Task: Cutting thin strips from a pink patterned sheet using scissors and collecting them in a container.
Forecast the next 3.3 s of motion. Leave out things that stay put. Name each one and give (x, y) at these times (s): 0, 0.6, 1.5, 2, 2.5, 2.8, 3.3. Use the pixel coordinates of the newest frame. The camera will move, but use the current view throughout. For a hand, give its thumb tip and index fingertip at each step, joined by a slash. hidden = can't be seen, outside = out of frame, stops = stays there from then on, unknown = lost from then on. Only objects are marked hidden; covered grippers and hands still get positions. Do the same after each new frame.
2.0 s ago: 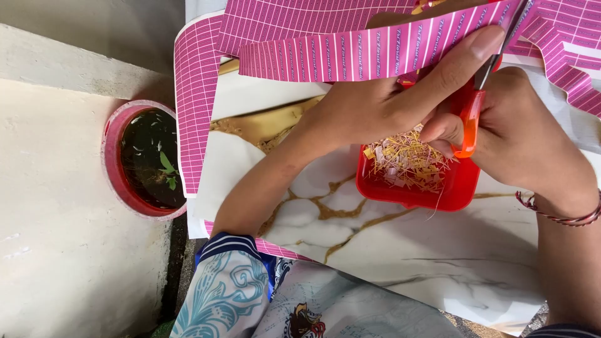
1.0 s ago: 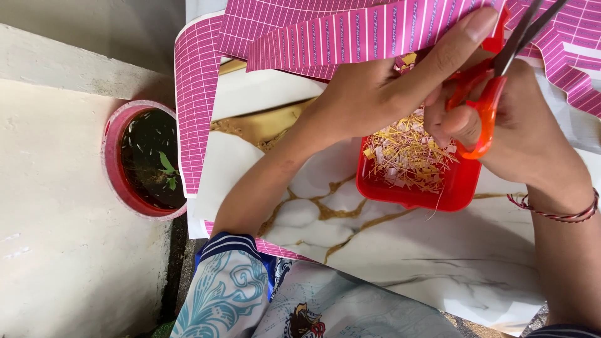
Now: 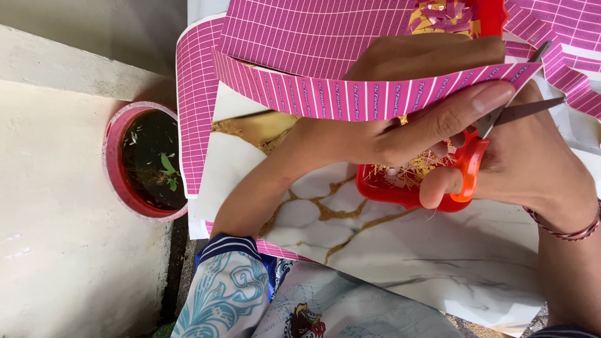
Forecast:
pink patterned paper strip: (374, 100) (375, 99) (371, 105) (367, 112) (351, 143) (350, 153) (362, 127)
orange-handled scissors: (484, 131) (483, 129) (481, 125) (483, 124) (479, 143) (532, 126) (525, 134)
left hand: (476, 108)/(506, 92) (473, 101)/(511, 88) (472, 115)/(507, 92) (482, 110)/(519, 70) (495, 132)/(512, 98) (498, 118)/(521, 120) (501, 117)/(508, 106)
right hand: (432, 198)/(448, 133) (418, 201)/(451, 139) (425, 146)/(429, 158) (419, 144)/(420, 155) (452, 102)/(470, 115) (463, 85)/(500, 118) (452, 126)/(501, 98)

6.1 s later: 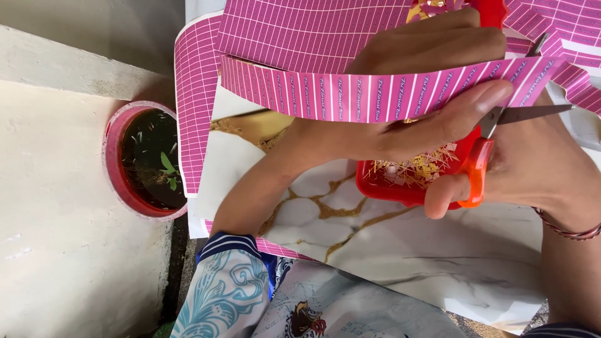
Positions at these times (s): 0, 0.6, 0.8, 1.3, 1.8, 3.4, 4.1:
pink patterned paper strip: (385, 99) (384, 98) (383, 97) (382, 99) (381, 98) hidden (366, 64)
orange-handled scissors: (489, 128) (490, 128) (490, 129) (489, 130) (486, 129) (483, 127) (472, 114)
left hand: (491, 95)/(510, 73) (474, 111)/(511, 77) (475, 112)/(511, 78) (485, 100)/(506, 76) (477, 111)/(509, 86) unknown
right hand: (434, 212)/(451, 143) (429, 213)/(456, 148) (426, 213)/(451, 147) (427, 214)/(446, 140) (429, 202)/(460, 135) (421, 154)/(423, 151) (418, 176)/(444, 135)

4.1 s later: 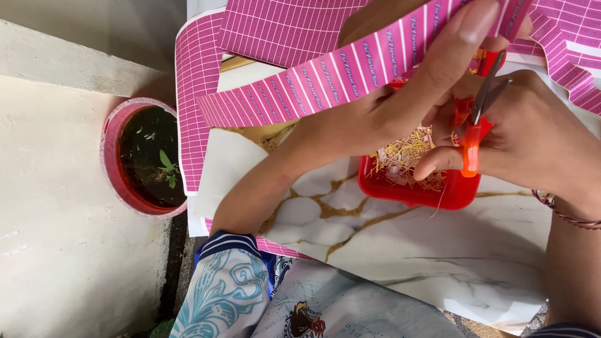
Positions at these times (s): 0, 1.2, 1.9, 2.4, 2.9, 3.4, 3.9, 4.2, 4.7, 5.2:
pink patterned paper strip: (371, 63) (349, 68) (363, 38) (387, 67) (390, 112) (394, 114) (388, 116) (381, 118) (372, 128) (359, 156)
orange-handled scissors: (476, 115) (535, 35) (585, 79) (587, 128) (516, 144) (498, 146) (499, 143) (498, 139) (499, 136) (489, 155)
left hand: (473, 81)/outside (409, 66)/(484, 18) (426, 27)/(511, 23) (462, 76)/(509, 40) (523, 98)/(506, 105) (524, 101)/(503, 114) (522, 100)/(512, 106) (518, 102)/(522, 93) (520, 106)/(514, 100) (520, 128)/(543, 116)
right hand: (421, 177)/(448, 135) outside (512, 20)/(527, 8) (530, 65)/(577, 50) (449, 215)/(477, 150) (435, 217)/(455, 125) (423, 208)/(460, 127) (433, 199)/(450, 109) (430, 155)/(438, 163) (459, 124)/(481, 119)

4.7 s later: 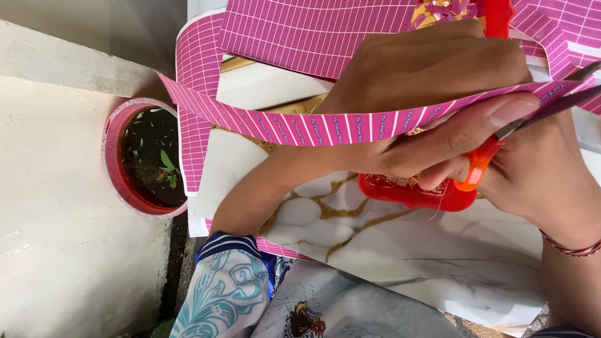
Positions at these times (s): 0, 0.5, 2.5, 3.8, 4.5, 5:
pink patterned paper strip: (371, 127) (357, 155) (391, 93) (373, 27) (362, 13) (364, 19)
orange-handled scissors: (500, 135) (489, 155) (492, 123) (474, 69) (463, 54) (485, 55)
left hand: (519, 104)/(514, 99) (520, 126)/(543, 115) (495, 64)/(489, 71) (436, 72)/(490, 28) (460, 24)/(397, 64) (451, 45)/(418, 54)
right hand: (430, 155)/(438, 163) (459, 124)/(481, 118) (430, 194)/(445, 138) (431, 113)/(434, 135) (427, 77)/(455, 144) (443, 90)/(449, 114)

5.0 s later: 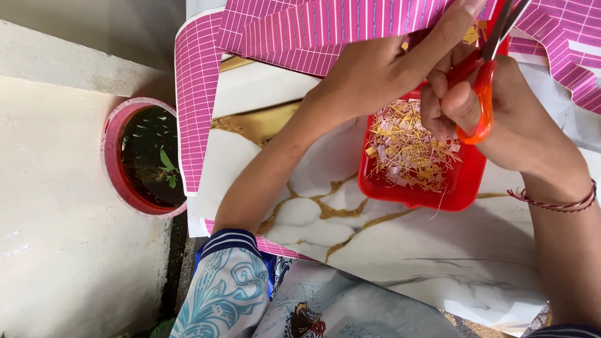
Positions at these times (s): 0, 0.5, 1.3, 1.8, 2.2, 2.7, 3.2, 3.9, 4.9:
pink patterned paper strip: (366, 20) (386, 95) (378, 106) (379, 103) (380, 103) (379, 103) (381, 104) (369, 122) (364, 128)
orange-handled scissors: (488, 56) (484, 128) (494, 135) stops
left hand: (454, 46)/(421, 55) (499, 87)/(513, 74) (496, 98)/(523, 55) (493, 99)/(520, 54) (490, 103)/(524, 69) (485, 107)/(520, 89) (487, 105)/(522, 83) (504, 99)/(524, 66) (503, 97)/(516, 74)
right hand: (447, 92)/(451, 115) (411, 194)/(444, 131) (438, 212)/(435, 116) (442, 212)/(453, 139) (442, 215)/(442, 133) (444, 219)/(427, 119) (445, 213)/(448, 146) (433, 173)/(438, 134) (436, 148)/(442, 136)

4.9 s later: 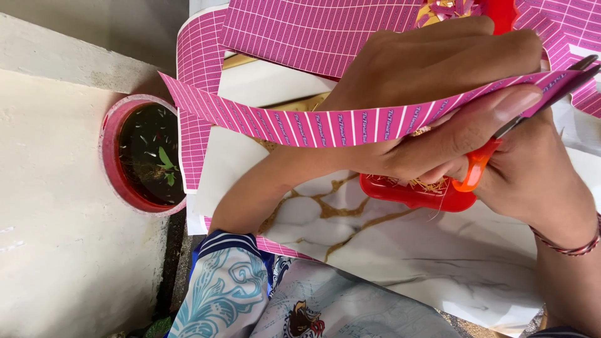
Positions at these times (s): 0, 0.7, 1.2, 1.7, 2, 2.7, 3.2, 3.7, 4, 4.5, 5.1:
pink patterned paper strip: (376, 125) (379, 139) (389, 96) (396, 99) (397, 96) (403, 107) (402, 107) (398, 106) stops
orange-handled scissors: (500, 134) (502, 146) (583, 162) (589, 163) (542, 141) (499, 143) (499, 143) stops
left hand: (517, 95)/(532, 72) (536, 102)/(519, 97) (519, 98)/(536, 59) (516, 97)/(532, 75) (499, 101)/(528, 73) (503, 148)/(530, 106) (497, 163)/(541, 102) (503, 171)/(538, 104) (503, 192)/(538, 103) (508, 180)/(541, 98) (497, 129)/(542, 92)
right hand: (441, 148)/(448, 136) (475, 109)/(484, 125) (534, 116)/(515, 86) (545, 114)/(514, 118) (445, 189)/(470, 126) (414, 170)/(436, 117) (414, 162)/(456, 121) (418, 172)/(453, 133) (415, 171)/(465, 152) (421, 169)/(447, 132) (433, 172)/(437, 110)

